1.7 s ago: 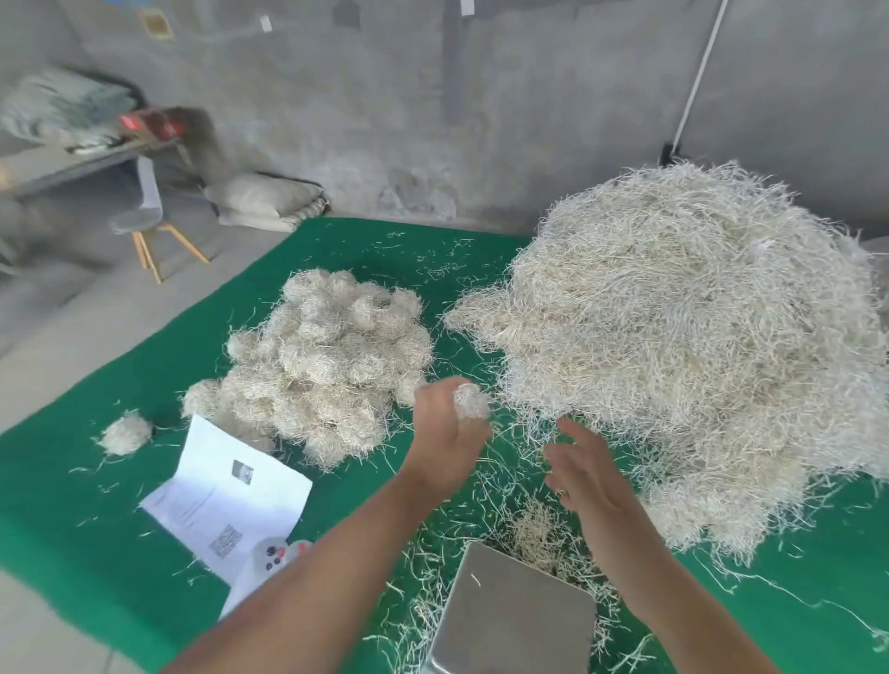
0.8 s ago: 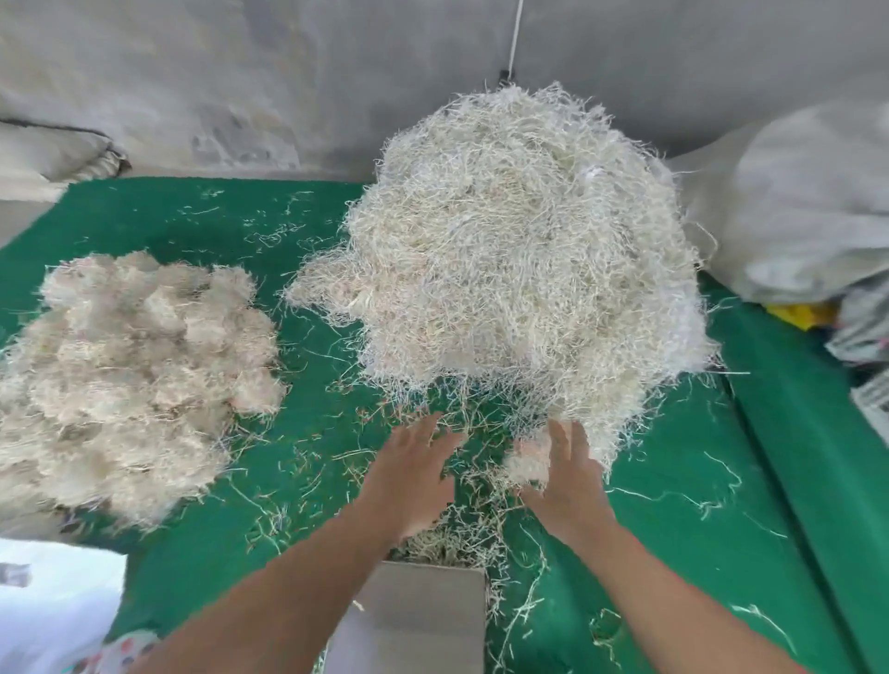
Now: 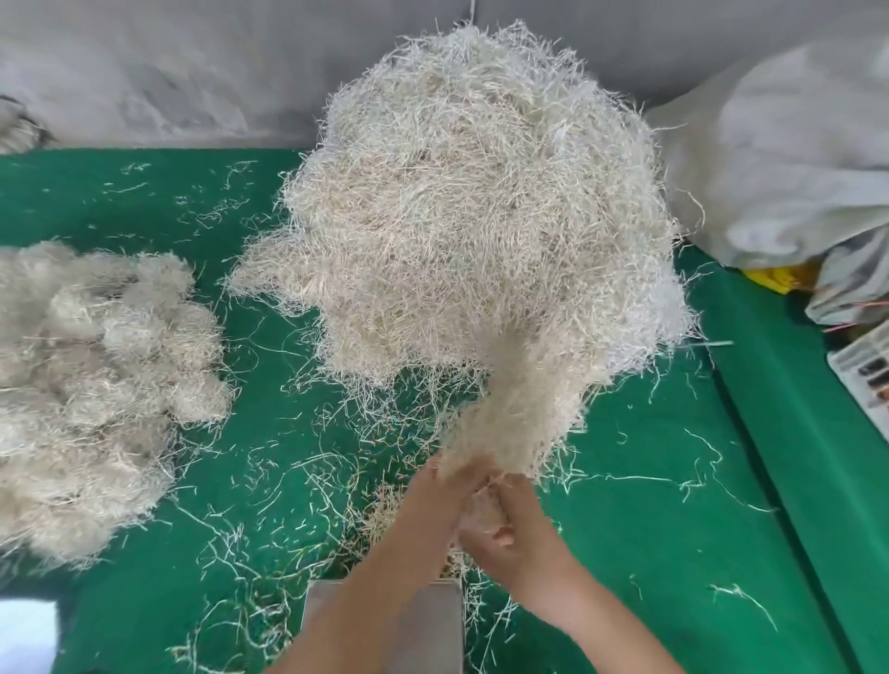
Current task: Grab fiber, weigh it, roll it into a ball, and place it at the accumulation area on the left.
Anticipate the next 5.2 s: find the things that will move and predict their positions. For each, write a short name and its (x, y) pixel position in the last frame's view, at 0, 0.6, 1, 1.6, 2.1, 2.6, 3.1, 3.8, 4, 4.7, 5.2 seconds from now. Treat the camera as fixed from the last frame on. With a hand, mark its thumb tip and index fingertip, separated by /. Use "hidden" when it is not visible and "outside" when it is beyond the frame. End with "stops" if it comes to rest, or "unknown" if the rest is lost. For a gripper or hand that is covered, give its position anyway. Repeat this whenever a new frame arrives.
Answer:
bunch of pale fiber: (497, 438) (459, 465) (440, 483) (394, 499) (361, 514) (382, 560) (272, 524) (412, 548) (422, 597) outside outside
left hand: (503, 464)/(490, 464) (441, 484)/(439, 475) (429, 559)/(423, 529) (374, 534)/(376, 502) (365, 484)/(387, 491) (421, 535)/(402, 532) (280, 471)/(263, 488) (407, 526)/(431, 518) (339, 575)/(359, 586) (276, 666)/(219, 625) outside/(334, 639)
right hand: (463, 527)/(462, 503) (540, 467)/(507, 433) (549, 436)/(515, 401) (502, 503)/(487, 385) (475, 468)/(459, 466) (493, 414)/(516, 428) (536, 381)/(548, 409) (409, 575)/(409, 501) (450, 549)/(445, 521) (413, 644)/(431, 584) outside/(391, 621)

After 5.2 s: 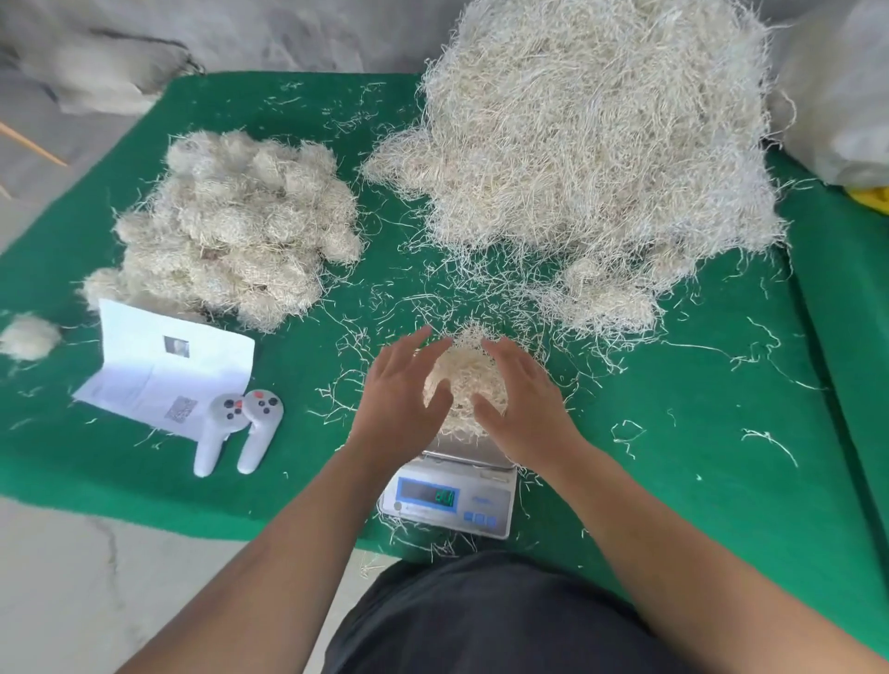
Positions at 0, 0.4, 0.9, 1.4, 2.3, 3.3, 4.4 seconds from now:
left hand: (444, 383)/(448, 336) (448, 392)/(457, 353) (439, 395)/(444, 353) (463, 367)/(469, 335) (525, 264)/(533, 280) (493, 242)/(492, 259) (474, 284)/(467, 292)
right hand: (471, 393)/(485, 335) (466, 408)/(475, 346) (473, 407)/(483, 353) (547, 352)/(543, 327) (554, 304)/(554, 279) (603, 261)/(609, 249) (635, 244)/(630, 236)

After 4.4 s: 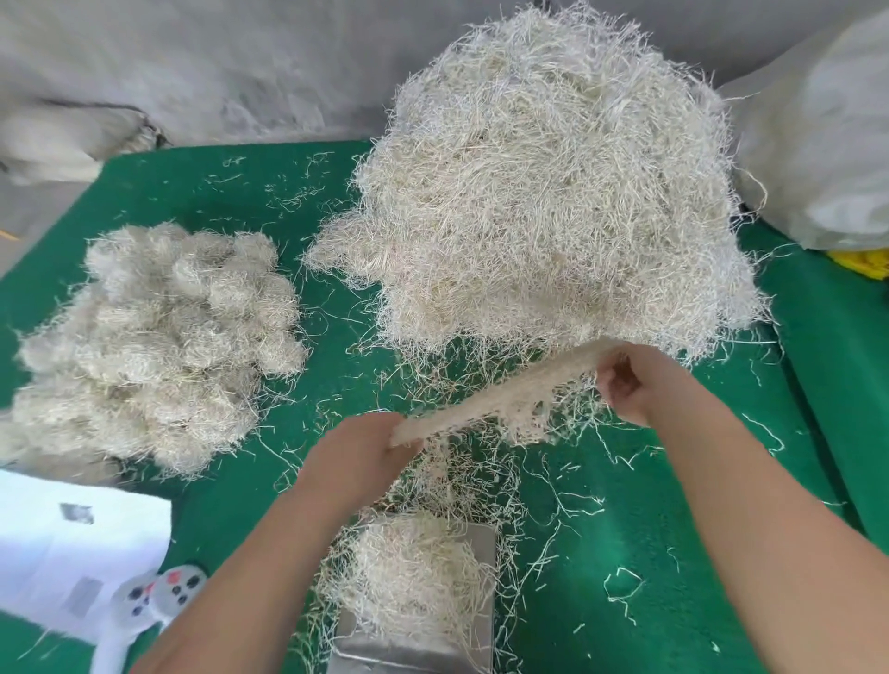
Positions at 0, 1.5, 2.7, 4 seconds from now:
left hand: (418, 441)/(411, 450) (268, 399)/(278, 410) (362, 437)/(387, 423) (375, 557)/(366, 500)
right hand: (607, 360)/(600, 351) (621, 394)/(626, 384) (451, 422)/(469, 354) (420, 577)/(452, 489)

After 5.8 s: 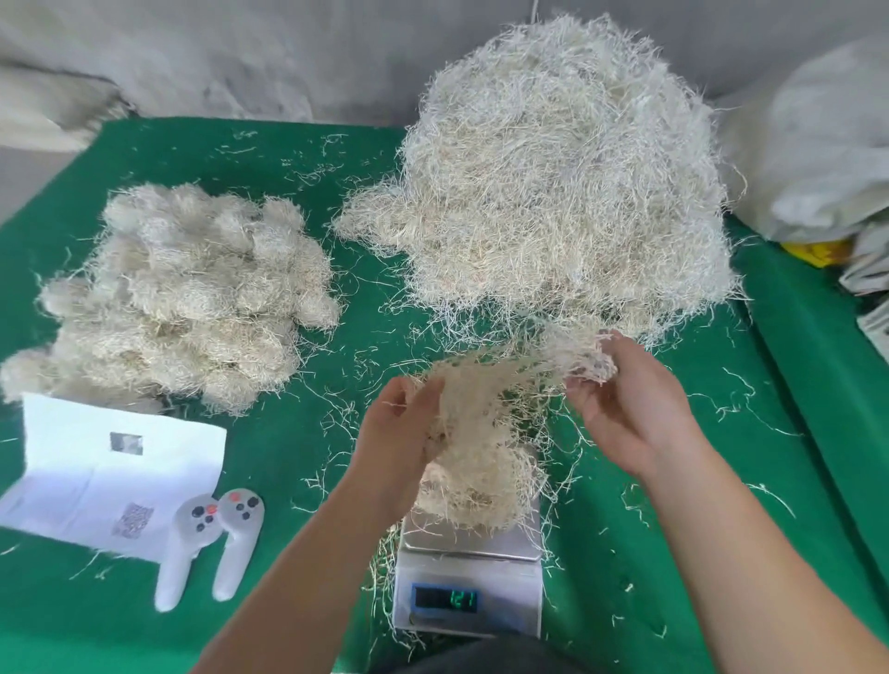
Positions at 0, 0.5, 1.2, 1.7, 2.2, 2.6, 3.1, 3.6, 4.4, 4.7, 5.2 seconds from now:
bunch of pale fiber: (475, 445) (461, 467) (476, 444) (484, 447) (478, 456) (477, 467) (468, 461) (468, 461) (469, 450) (451, 384) (494, 327)
left hand: (438, 379)/(435, 396) (410, 469)/(417, 463) (433, 379)/(444, 386) (486, 403)/(484, 387) (456, 423)/(450, 432) (449, 456)/(443, 438) (433, 409)/(419, 356) (449, 475)/(457, 427) (486, 446)/(462, 416) (430, 354)/(444, 366) (469, 314)/(464, 316)
right hand: (586, 349)/(577, 340) (635, 230)/(636, 219) (519, 435)/(498, 389) (523, 376)/(508, 384) (566, 330)/(564, 331) (574, 302)/(589, 278) (544, 355)/(541, 336) (473, 465)/(476, 404) (476, 477)/(477, 458) (452, 408)/(475, 360) (490, 330)/(480, 322)

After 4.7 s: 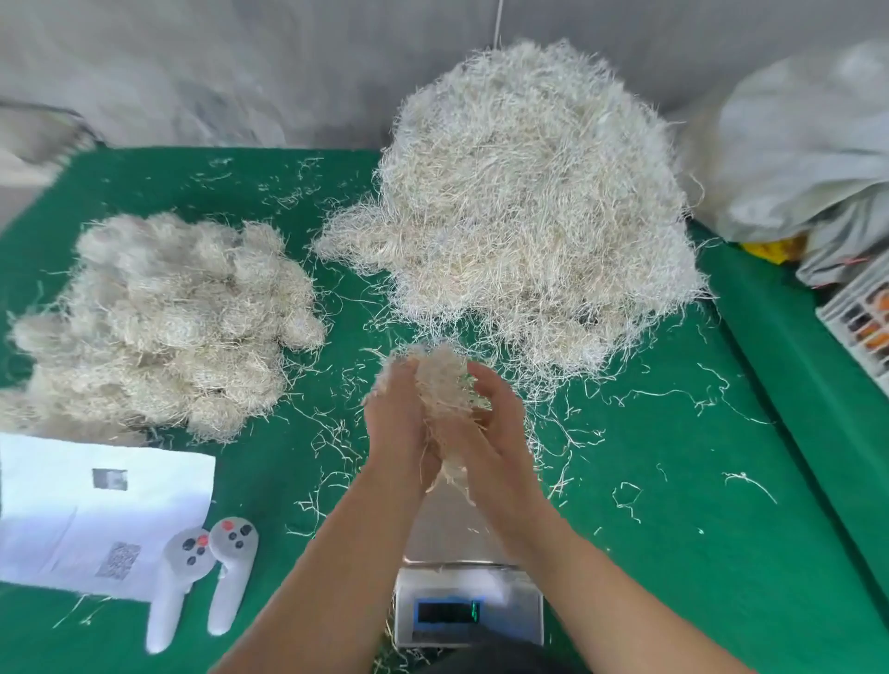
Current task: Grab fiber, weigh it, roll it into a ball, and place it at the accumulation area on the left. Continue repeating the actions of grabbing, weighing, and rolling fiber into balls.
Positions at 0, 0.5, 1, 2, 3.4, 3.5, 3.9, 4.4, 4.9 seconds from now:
bunch of pale fiber: (442, 392) (479, 336) (492, 340) (481, 363) (313, 306) (243, 257) (232, 264) (220, 272) (220, 272)
loose clump of pale fiber: hidden hidden hidden hidden hidden hidden hidden (560, 332) (513, 330)
left hand: (419, 365)/(434, 375) (455, 323)/(449, 325) (508, 272)/(534, 290) (469, 297)/(501, 324) (309, 315)/(293, 271) (237, 268)/(212, 215) (274, 272)/(267, 240) (474, 374)/(487, 363) (505, 342)/(470, 329)
right hand: (444, 415)/(463, 367) (476, 336)/(467, 328) (486, 274)/(476, 250) (499, 268)/(477, 317) (361, 334)/(385, 285) (366, 346)/(383, 302) (399, 349)/(404, 324) (528, 367)/(566, 311) (516, 368)/(521, 354)

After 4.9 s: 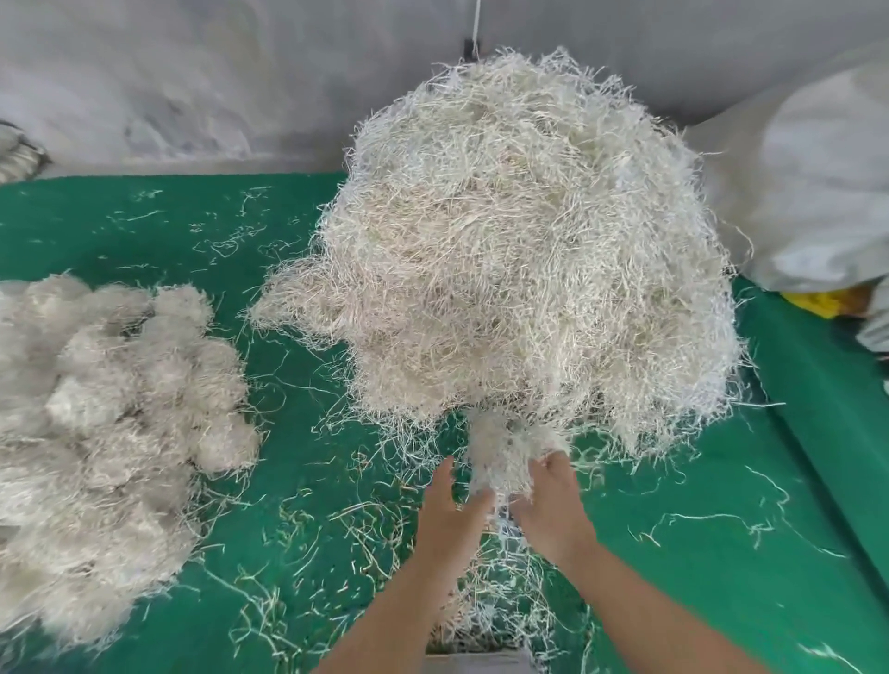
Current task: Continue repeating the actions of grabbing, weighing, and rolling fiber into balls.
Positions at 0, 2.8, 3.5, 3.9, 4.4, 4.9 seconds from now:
loose clump of pale fiber: (507, 449) (367, 600) (330, 560) (409, 541) outside outside
left hand: (498, 485)/(449, 450) (353, 601)/(367, 574) (283, 547)/(298, 530) (408, 547)/(451, 529) outside/(395, 661) outside/(334, 650)
right hand: (513, 500)/(519, 472) (441, 572)/(438, 528) (502, 466)/(502, 470) (366, 636)/(410, 493) outside/(483, 672) outside/(542, 644)

